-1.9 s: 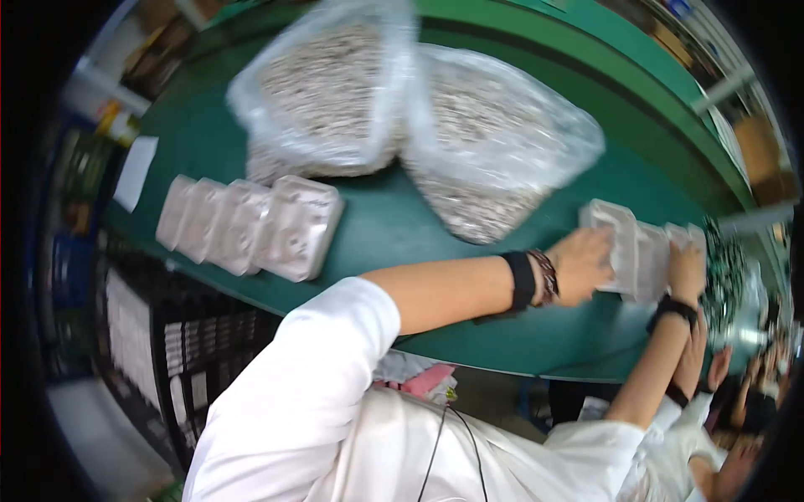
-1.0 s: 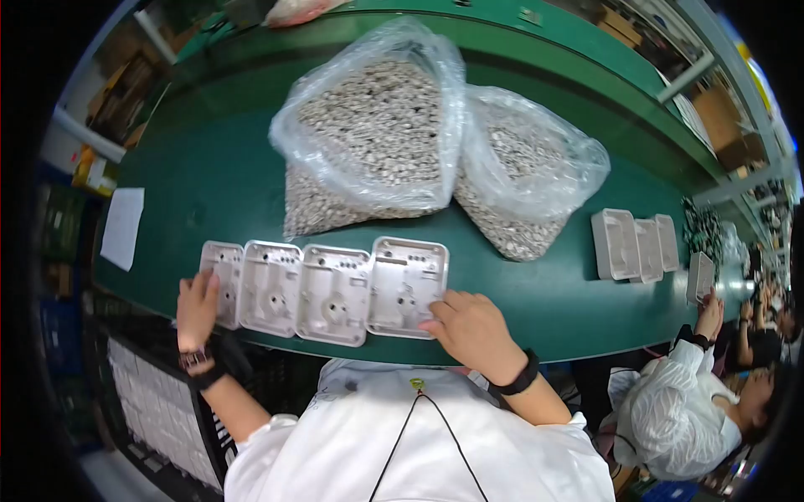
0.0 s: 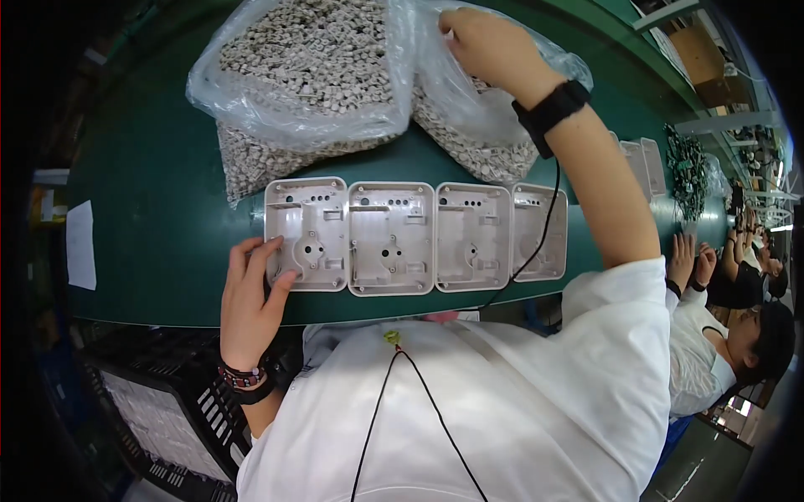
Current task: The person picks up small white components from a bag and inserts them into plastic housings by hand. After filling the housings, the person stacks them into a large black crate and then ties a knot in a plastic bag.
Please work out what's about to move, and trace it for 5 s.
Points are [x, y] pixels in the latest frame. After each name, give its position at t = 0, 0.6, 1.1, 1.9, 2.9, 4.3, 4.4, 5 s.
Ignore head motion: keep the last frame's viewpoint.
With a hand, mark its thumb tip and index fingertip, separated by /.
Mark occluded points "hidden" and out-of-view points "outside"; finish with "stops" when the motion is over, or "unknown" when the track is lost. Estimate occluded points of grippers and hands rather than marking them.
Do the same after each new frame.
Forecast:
handful of small white components: hidden hidden [332, 25] [404, 176] [481, 204] [494, 237] [489, 247] [460, 277]
left hand: [290, 270]/[276, 241] [258, 252]/[255, 238] [254, 215]/[258, 206] [380, 128]/[408, 122] [474, 164]/[501, 180] [526, 244]/[520, 245] [523, 255]/[513, 245] [497, 299]/[476, 278]
right hand: [439, 42]/[438, 29] [329, 67]/[314, 50] [320, 30]/[329, 20] [410, 154]/[401, 137] [506, 116]/[492, 100] [536, 243]/[534, 233] [534, 257]/[534, 242] [568, 226]/[576, 221]

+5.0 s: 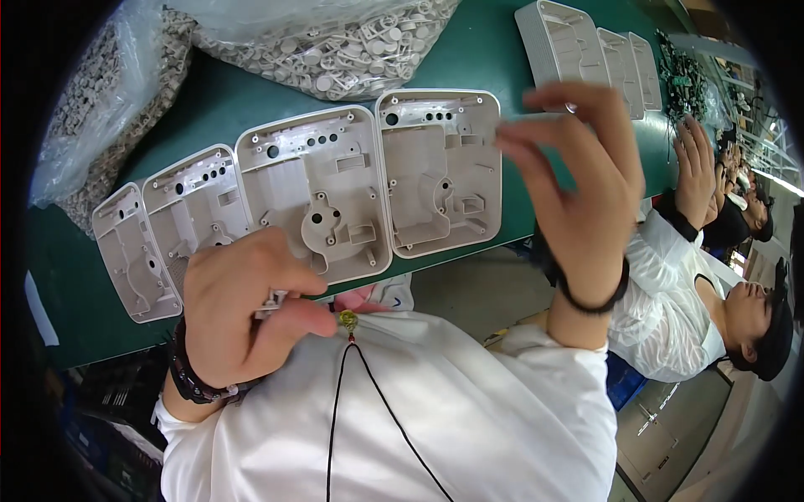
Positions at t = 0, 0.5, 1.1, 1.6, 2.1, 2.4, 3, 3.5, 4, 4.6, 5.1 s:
handful of small white components: [271, 301] [216, 304] [245, 309] [209, 289] [201, 282] [187, 281] [160, 279] [126, 280] [172, 261] [201, 266] [103, 297]
left hand: [345, 324]/[305, 291] [261, 302]/[250, 290] [221, 315]/[279, 252] [253, 306]/[258, 246] [234, 275]/[233, 272] [154, 267]/[190, 267] [107, 223]/[169, 220] [99, 287]/[153, 287] [175, 282]/[177, 250] [213, 291]/[208, 253] [88, 284]/[99, 272]
right hand: [498, 157]/[513, 148] [456, 126]/[457, 122] [317, 305]/[279, 277] [279, 260]/[255, 246] [320, 188]/[318, 175] [338, 138]/[346, 132] [216, 278]/[173, 252] [159, 281]/[127, 271] [192, 257]/[196, 225] [209, 271]/[198, 264] [236, 172]/[227, 169]

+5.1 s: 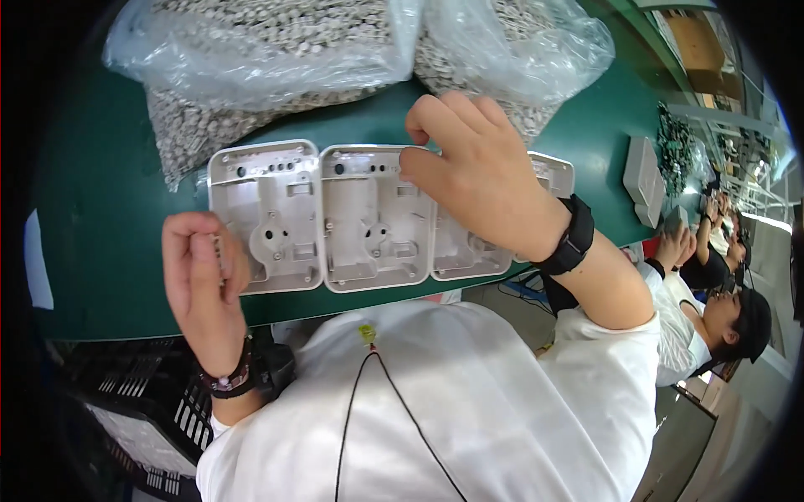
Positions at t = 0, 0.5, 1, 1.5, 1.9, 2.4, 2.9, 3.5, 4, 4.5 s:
handful of small white components: [219, 255] [217, 250] [256, 272] [257, 287] [209, 253] [124, 270] hidden hidden hidden hidden
handful of white plastic buttons: hidden hidden hidden hidden hidden hidden hidden hidden [495, 249] [558, 243]
small white plastic component: hidden hidden hidden [284, 257] [267, 183] [278, 171] [290, 158] stops
left hand: [202, 231]/[216, 224] [201, 266]/[222, 232] [289, 283]/[265, 250] [298, 276]/[284, 254] [242, 234]/[231, 207] [129, 243]/[129, 206] unknown
right hand: [425, 171]/[425, 166] [416, 172]/[400, 166] [315, 276]/[288, 252] [306, 264]/[292, 253] [290, 194]/[281, 183] [287, 168]/[292, 156] outside outside [506, 254]/[513, 245] [563, 238]/[575, 222]

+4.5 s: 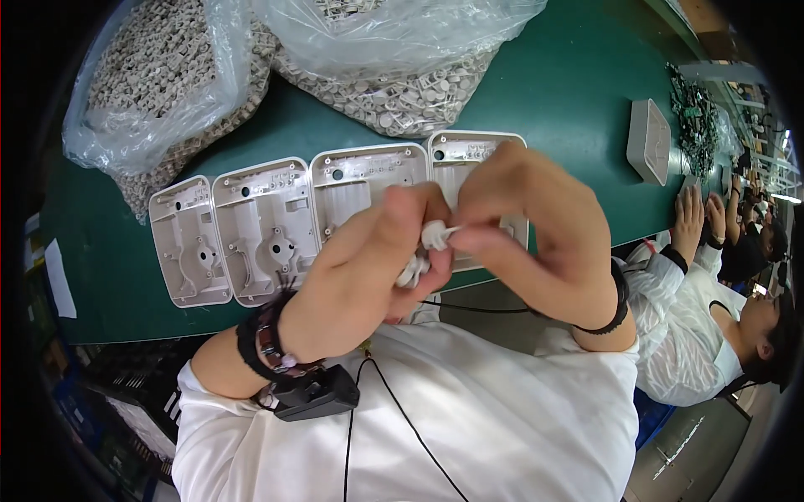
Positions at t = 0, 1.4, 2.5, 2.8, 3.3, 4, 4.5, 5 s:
handful of white plastic buttons: [417, 261] hidden [343, 279] hidden hidden hidden hidden [275, 262]
small white plastic button: hidden hidden [341, 276] [321, 267] hidden hidden hidden [323, 189]
left hand: [409, 190]/[439, 251] [414, 269]/[429, 203] [347, 290]/[323, 270] [335, 286]/[309, 271] [335, 279]/[332, 238] [334, 280]/[335, 243] [333, 276]/[328, 243] [316, 251]/[303, 226]
right hand: [454, 249]/[463, 224] [485, 159]/[471, 153] [356, 289]/[334, 259] [355, 279]/[329, 260] [380, 172]/[364, 162] [383, 179]/[373, 172] [370, 172]/[355, 173] [354, 198]/[348, 183]

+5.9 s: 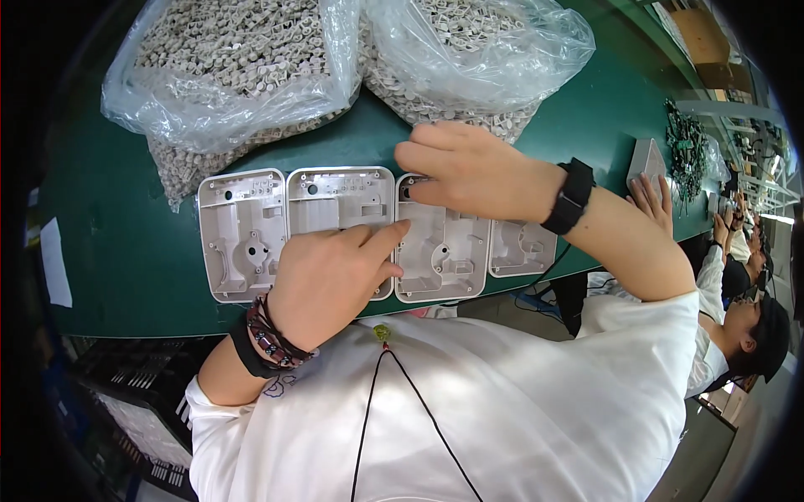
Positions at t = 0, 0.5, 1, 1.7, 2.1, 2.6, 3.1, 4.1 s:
handful of white plastic buttons: hidden hidden [317, 290] [297, 268] hidden hidden hidden [205, 294]
small white plastic button: hidden hidden hidden [267, 270] [281, 286] [293, 193] [295, 189] hidden
left hand: [398, 275]/[403, 230] [395, 279]/[399, 221] [368, 351]/[351, 213] [304, 278]/[327, 271] [293, 279]/[318, 289] [296, 253]/[273, 245] [310, 275]/[285, 265] [167, 294]/[233, 216]
right hand: [441, 200]/[434, 193] [445, 202]/[428, 196] [342, 288]/[325, 282] [335, 265]/[316, 262] [330, 296]/[310, 277] [336, 193]/[332, 177] [351, 190]/[330, 186] [243, 289]/[220, 281]

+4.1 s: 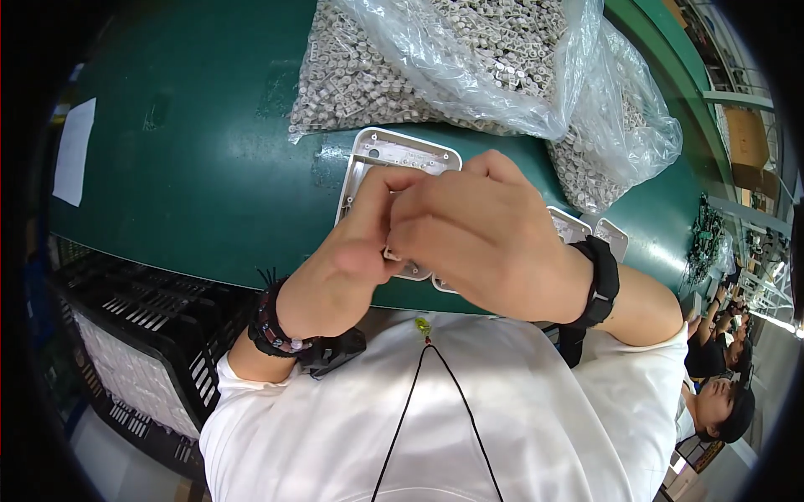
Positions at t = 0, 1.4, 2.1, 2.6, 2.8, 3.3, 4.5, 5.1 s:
white plastic housing: [392, 176] [392, 176] [392, 176] [392, 176] [392, 176] [406, 211] [698, 179] hidden
white plastic housing: [446, 279] [446, 279] [446, 279] [446, 279] [446, 279] [493, 233] [680, 184] hidden
white plastic housing: [568, 228] [568, 228] [568, 228] [568, 228] [568, 228] [572, 265] [695, 208] hidden
white plastic housing: [611, 240] [611, 240] [611, 240] [651, 253] [650, 252] [606, 263] [726, 222] hidden
handful of white plastic buttons: [391, 254] [325, 240] hidden hidden hidden hidden hidden hidden
left hand: [389, 243]/[421, 182] [351, 231]/[343, 192] [344, 208]/[334, 169] [382, 206]/[383, 158] [377, 200]/[370, 159] [333, 211]/[315, 201] [673, 161]/[666, 162] [241, 365]/[226, 353]
right hand: [419, 261]/[411, 246] [393, 161]/[390, 155] [583, 284]/[584, 266] [587, 286]/[589, 275] [590, 286]/[593, 274] [545, 286]/[574, 266] [691, 226]/[704, 220] [527, 457]/[464, 473]

